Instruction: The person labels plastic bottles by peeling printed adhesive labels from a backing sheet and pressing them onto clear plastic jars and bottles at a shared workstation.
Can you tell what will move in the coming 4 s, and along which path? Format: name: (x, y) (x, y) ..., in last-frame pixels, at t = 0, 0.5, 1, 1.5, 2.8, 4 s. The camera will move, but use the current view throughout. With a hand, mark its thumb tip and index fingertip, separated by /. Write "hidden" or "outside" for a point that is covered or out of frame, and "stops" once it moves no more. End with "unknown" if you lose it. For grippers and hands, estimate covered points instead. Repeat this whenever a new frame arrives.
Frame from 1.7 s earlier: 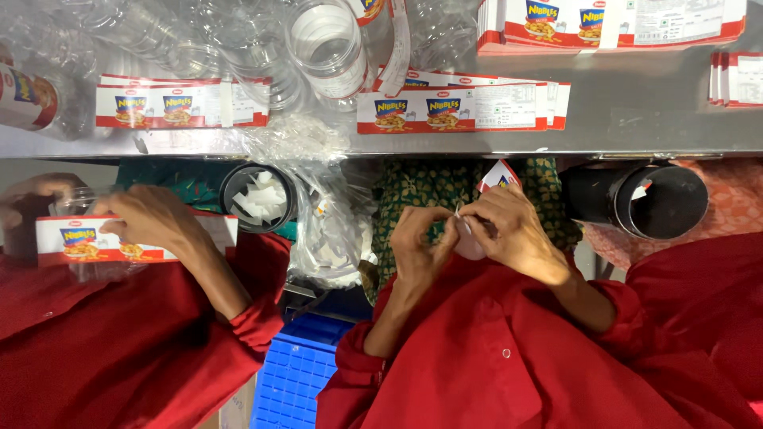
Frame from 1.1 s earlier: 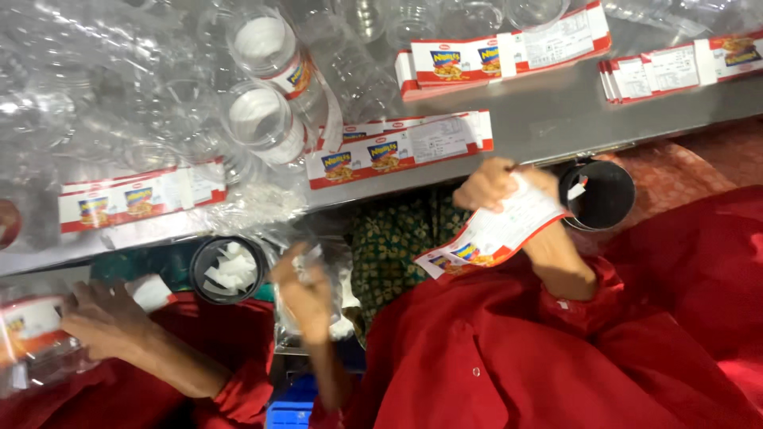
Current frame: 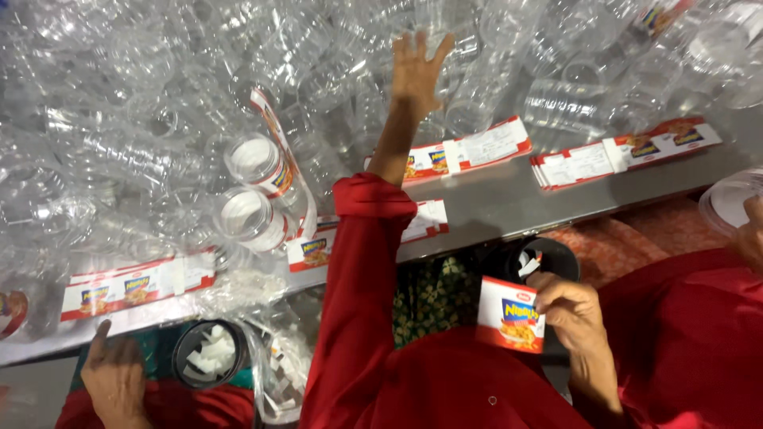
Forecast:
red and white Nibbles label: (511, 315) (485, 300) (419, 361) (414, 358) (371, 279) outside
clear plastic jar: hidden (381, 304) (397, 352) (399, 353) (365, 269) outside
labeled clear plastic jar: (254, 220) (254, 220) (254, 220) (254, 220) (254, 220) (198, 295)
labeled clear plastic jar: (262, 166) (262, 166) (262, 166) (262, 166) (262, 166) (184, 262)
left hand: (443, 97)/(452, 22) (379, 286)/(358, 253) (356, 348)/(362, 311) (392, 354)/(368, 311) (345, 312)/(352, 307) outside
right hand: (549, 318)/(541, 310) (496, 297)/(494, 285) (424, 353)/(411, 344) (416, 354)/(405, 343) (409, 302)/(403, 288) (217, 273)/(212, 266)

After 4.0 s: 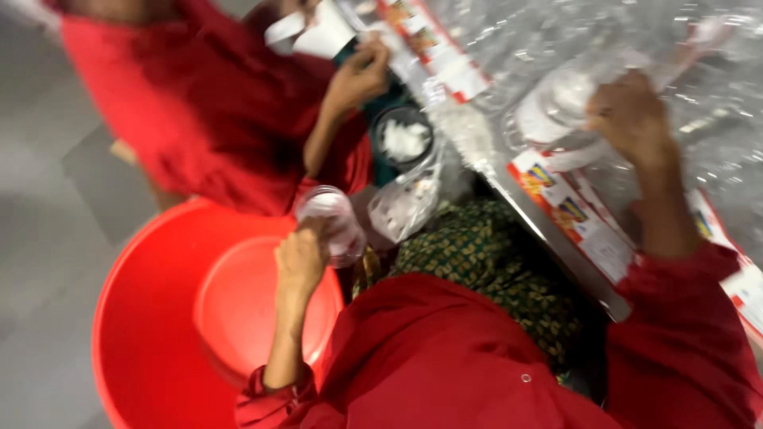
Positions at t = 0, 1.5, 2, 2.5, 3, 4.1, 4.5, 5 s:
red and white Nibbles label: hidden (739, 194) outside outside (645, 321) (633, 337) (650, 348) outside
left hand: (321, 233)/(327, 226) (607, 219)/(600, 160) (671, 336)/(672, 328) (626, 347)/(650, 338) (567, 292)/(568, 295) (474, 199)/(467, 193) (597, 328)/(580, 337) (456, 88)/(465, 91)
right hand: (582, 122)/(593, 115) (642, 233)/(647, 229) (654, 364)/(666, 359) (637, 357)/(643, 343) (582, 322)/(584, 316) (575, 326)/(580, 322) (580, 336)/(599, 314) (689, 413)/(675, 383)

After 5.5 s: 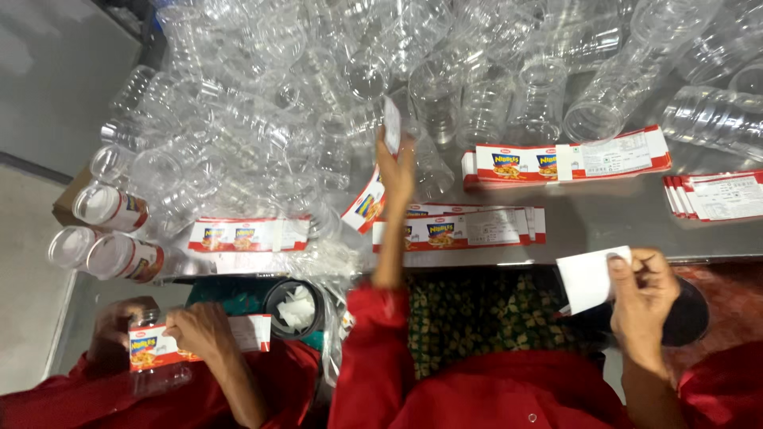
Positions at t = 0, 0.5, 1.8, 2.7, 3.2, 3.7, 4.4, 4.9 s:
red and white Nibbles label: (593, 279) (480, 293) (485, 289) (482, 298) (506, 297) (537, 277) (592, 293) (594, 262)
left hand: (229, 282)/(238, 269) (441, 293)/(450, 281) (485, 298)/(479, 281) (471, 306)/(467, 300) (348, 309)/(348, 306) (518, 286)/(514, 282) (463, 94)/(440, 40) (431, 228)/(389, 183)
right hand: (614, 260)/(619, 261) (516, 314)/(506, 291) (502, 298)/(497, 287) (491, 310)/(484, 300) (533, 297)/(532, 294) (546, 256)/(543, 259) (625, 288)/(620, 286) (637, 276)/(637, 269)

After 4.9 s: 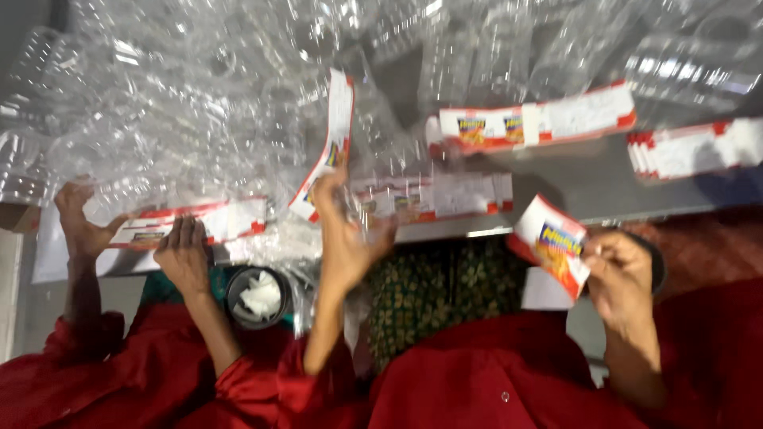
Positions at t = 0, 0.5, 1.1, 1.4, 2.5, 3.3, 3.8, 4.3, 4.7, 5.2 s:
red and white Nibbles label: (551, 248) (503, 289) (470, 341) (456, 339) (441, 332) (418, 276) (430, 287) (418, 283) (403, 294) (316, 412)
clear plastic jar: (384, 200) (432, 353) (436, 331) (435, 333) (453, 339) (412, 260) (425, 287) (411, 282) (395, 294) (313, 411)
clear plastic bottle: hidden hidden hidden hidden (492, 191) (492, 191) (492, 191) (565, 160) hidden hidden
clear ribbed plastic bottle: hidden hidden hidden hidden (504, 257) (504, 257) (504, 257) (504, 257) (504, 257) (465, 270)
left hand: (391, 224)/(344, 180) (451, 361)/(440, 305) (392, 314)/(405, 282) (412, 335)/(409, 286) (407, 351)/(400, 324) (386, 292)/(395, 294) (397, 298)/(399, 306) (385, 295)/(386, 298) (373, 308)/(375, 311) (289, 344)/(285, 343)
right hand: (590, 261)/(591, 253) (520, 287)/(518, 274) (483, 333)/(474, 322) (465, 333)/(452, 320) (466, 297)/(456, 286) (448, 309)/(444, 290) (437, 263)/(447, 251) (546, 182)/(607, 142) (507, 249)/(487, 197) (484, 295)/(479, 259)

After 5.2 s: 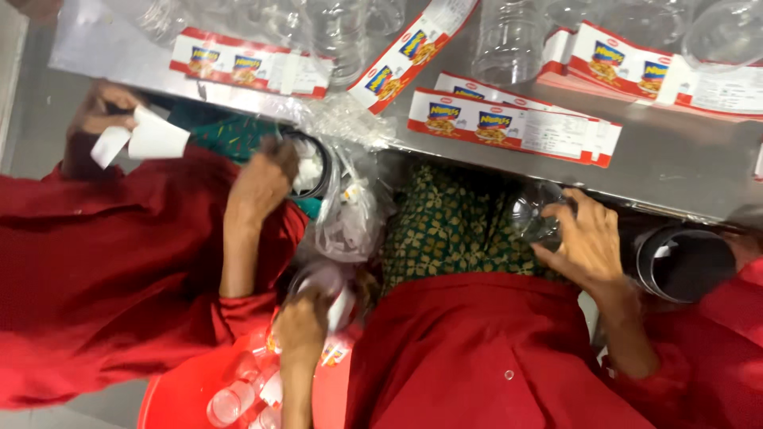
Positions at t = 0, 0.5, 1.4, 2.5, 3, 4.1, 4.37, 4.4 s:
red and white Nibbles label: (411, 50) (411, 50) (497, 114) (506, 218) (519, 230) (516, 245) (518, 234) (517, 236)
left hand: (323, 229)/(318, 226) (281, 199)/(281, 185) (505, 168)/(514, 160) (499, 213)/(499, 207) (514, 230)/(513, 213) (449, 212)/(462, 221) (352, 213)/(352, 212) (351, 215)/(349, 212)
right hand: (537, 246)/(551, 208) (556, 2)/outside (544, 159)/(561, 121) (528, 229)/(536, 205) (537, 236)/(535, 225) (535, 247)/(531, 236) (546, 234)/(542, 229) (544, 232)/(540, 226)

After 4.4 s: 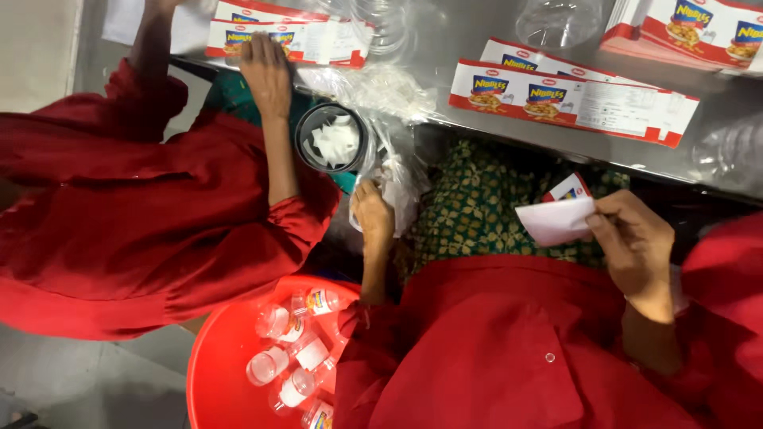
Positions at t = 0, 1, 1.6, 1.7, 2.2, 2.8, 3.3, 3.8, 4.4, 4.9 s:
red and white Nibbles label: (558, 217) (580, 185) (580, 205) (581, 209) (566, 226) (603, 221) (607, 159) (676, 199) (719, 258) (558, 263)
clear plastic jar: (558, 18) (558, 18) (558, 18) (558, 18) (558, 18) (558, 18) (558, 18) (558, 18) (532, 129) (517, 240)
left hand: (380, 183)/(379, 180) (542, 227)/(546, 175) (570, 213)/(572, 194) (573, 216)/(575, 196) (544, 213)/(544, 205) (402, 182)/(392, 168) (580, 171)/(580, 159) (632, 91)/(620, 64) (542, 120)/(533, 51) (483, 216)/(502, 181)
right hand: (588, 216)/(585, 209) (620, 213)/(642, 176) (597, 218)/(598, 207) (593, 218)/(598, 207) (569, 212)/(568, 207) (684, 180)/(666, 198) (651, 172)/(656, 135) (716, 205)/(733, 201) outside (565, 260)/(558, 247)

